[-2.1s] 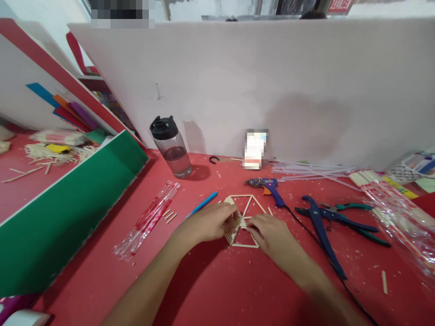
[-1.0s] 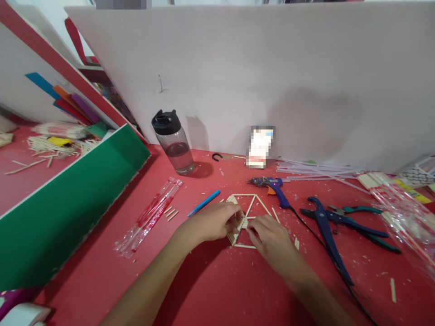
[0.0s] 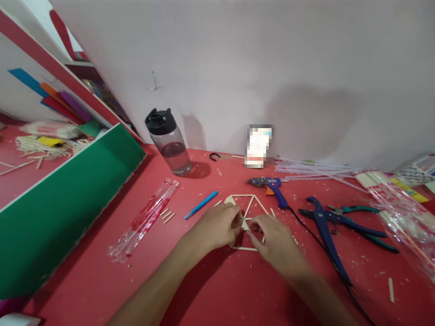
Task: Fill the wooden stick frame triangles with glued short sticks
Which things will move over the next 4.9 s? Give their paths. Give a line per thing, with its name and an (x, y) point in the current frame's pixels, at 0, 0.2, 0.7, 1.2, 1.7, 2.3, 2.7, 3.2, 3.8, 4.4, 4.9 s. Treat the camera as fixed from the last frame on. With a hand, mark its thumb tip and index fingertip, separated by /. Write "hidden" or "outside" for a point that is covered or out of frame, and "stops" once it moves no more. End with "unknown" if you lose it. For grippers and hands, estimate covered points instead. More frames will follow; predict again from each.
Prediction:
blue hot glue gun: (270, 185) (270, 185) (270, 185) (270, 185) (270, 185) (270, 185) (270, 185) (270, 184) (302, 202) (283, 235) (271, 246)
left hand: (238, 228)/(236, 226) (238, 228)/(238, 226) (229, 225)/(236, 226) (230, 227)/(237, 226) (231, 225)/(237, 225) (242, 226)/(240, 230) (238, 226)/(242, 229) (235, 227)/(231, 229) (234, 228)/(232, 231) (229, 210)/(227, 213) (239, 221)/(237, 224)
right hand: (252, 230)/(250, 231) (253, 230)/(251, 233) (252, 228)/(251, 236) (250, 230)/(248, 236) (249, 232)/(247, 235) (253, 230)/(248, 235) (255, 225)/(252, 229) (271, 194)/(279, 192) (296, 231)/(294, 221) (278, 243)/(274, 236) (265, 249)/(275, 255)

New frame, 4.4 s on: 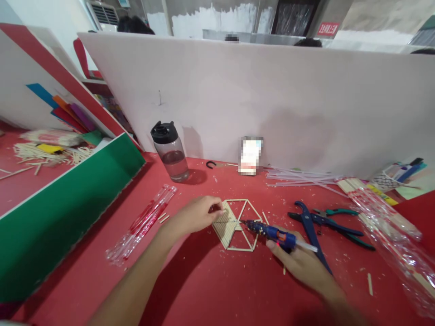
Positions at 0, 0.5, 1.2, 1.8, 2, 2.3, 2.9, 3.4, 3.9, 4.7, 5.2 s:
blue hot glue gun: (272, 234) (262, 245) (262, 246) (263, 246) (264, 245) (263, 246) (274, 243) (271, 244) stops
left hand: (223, 213)/(222, 216) (233, 223)/(231, 227) stops
right hand: (268, 242)/(265, 237) (257, 249)/(266, 254) (256, 249)/(268, 257) (257, 250)/(268, 256) (259, 250)/(270, 256) (257, 250)/(268, 256) (269, 247)/(275, 252) (267, 248)/(277, 253) (266, 248)/(276, 253) (267, 249)/(277, 254) (267, 249)/(271, 252)

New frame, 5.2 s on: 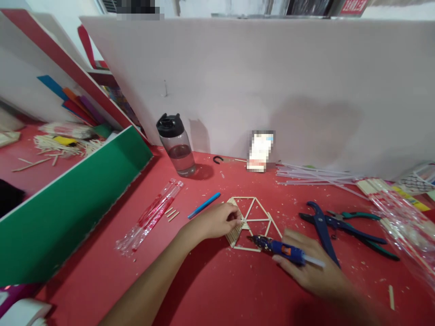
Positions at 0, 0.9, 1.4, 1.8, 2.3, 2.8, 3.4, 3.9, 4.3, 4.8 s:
blue hot glue gun: (279, 248) (303, 205) (282, 189) (277, 190) stops
short wooden stick piece: hidden hidden hidden hidden (254, 223) (250, 225) (248, 228) (246, 230) stops
right hand: (276, 252)/(280, 255) (291, 219)/(299, 230) (279, 206)/(284, 204) (280, 202)/(284, 197) (259, 222)/(253, 219) (253, 225)/(250, 229) (254, 225)/(251, 232) (251, 231)/(248, 234) stops

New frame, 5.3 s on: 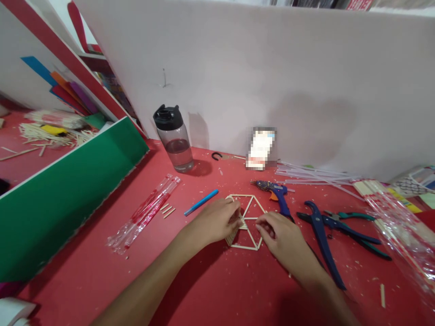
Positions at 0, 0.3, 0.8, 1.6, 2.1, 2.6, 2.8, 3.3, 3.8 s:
left hand: (240, 221)/(236, 220) (241, 226)/(238, 221) (236, 226)/(238, 223) (235, 225)/(237, 223) (234, 226)/(236, 223) (239, 212)/(236, 222) (238, 215)/(235, 222) (235, 218)/(233, 224) (234, 219)/(234, 221)
right hand: (259, 225)/(257, 229) (251, 232)/(249, 232) (249, 231)/(247, 231) (248, 230)/(245, 230) (247, 228)/(247, 230) (247, 230)/(246, 230) (245, 230)/(247, 230) (244, 230)/(247, 230) (256, 223)/(260, 229)

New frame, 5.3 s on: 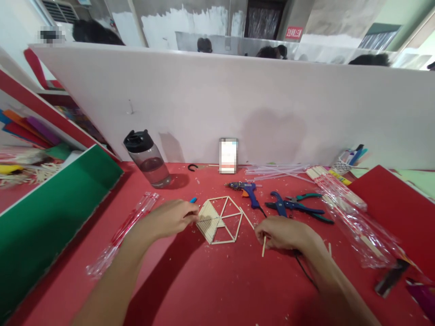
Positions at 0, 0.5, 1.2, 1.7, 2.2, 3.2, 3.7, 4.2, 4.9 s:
long wooden stick: (264, 246) (263, 248) (246, 231) (237, 210) (232, 211) stops
left hand: (197, 217)/(188, 225) (192, 224)/(185, 228) (209, 221)/(214, 226) (223, 210)/(222, 213) (215, 207)/(216, 210) (216, 212)/(216, 214) (220, 205)/(216, 213) (209, 207)/(211, 208) (218, 207)/(217, 211)
right hand: (272, 244)/(265, 247) (266, 254)/(262, 249) (245, 228)/(248, 230) (242, 207)/(249, 211) (230, 213)/(232, 216) (235, 218)/(223, 217) (236, 215)/(226, 214) stops

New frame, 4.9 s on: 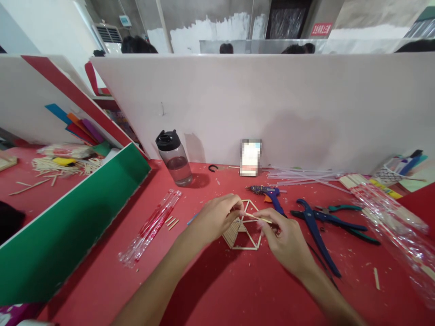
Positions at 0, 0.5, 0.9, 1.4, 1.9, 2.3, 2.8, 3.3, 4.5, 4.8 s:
long wooden stick: (257, 218) (257, 219) (258, 220) (252, 227) (249, 228) (250, 231) (251, 233) (249, 235) stops
right hand: (259, 220)/(251, 220) (258, 220)/(251, 222) (256, 220)/(250, 221) (254, 227)/(249, 231) (252, 228)/(247, 231) (254, 230)/(248, 235) (252, 232)/(250, 238) (244, 235)/(241, 236) (246, 235)/(242, 239) (245, 235)/(243, 240)

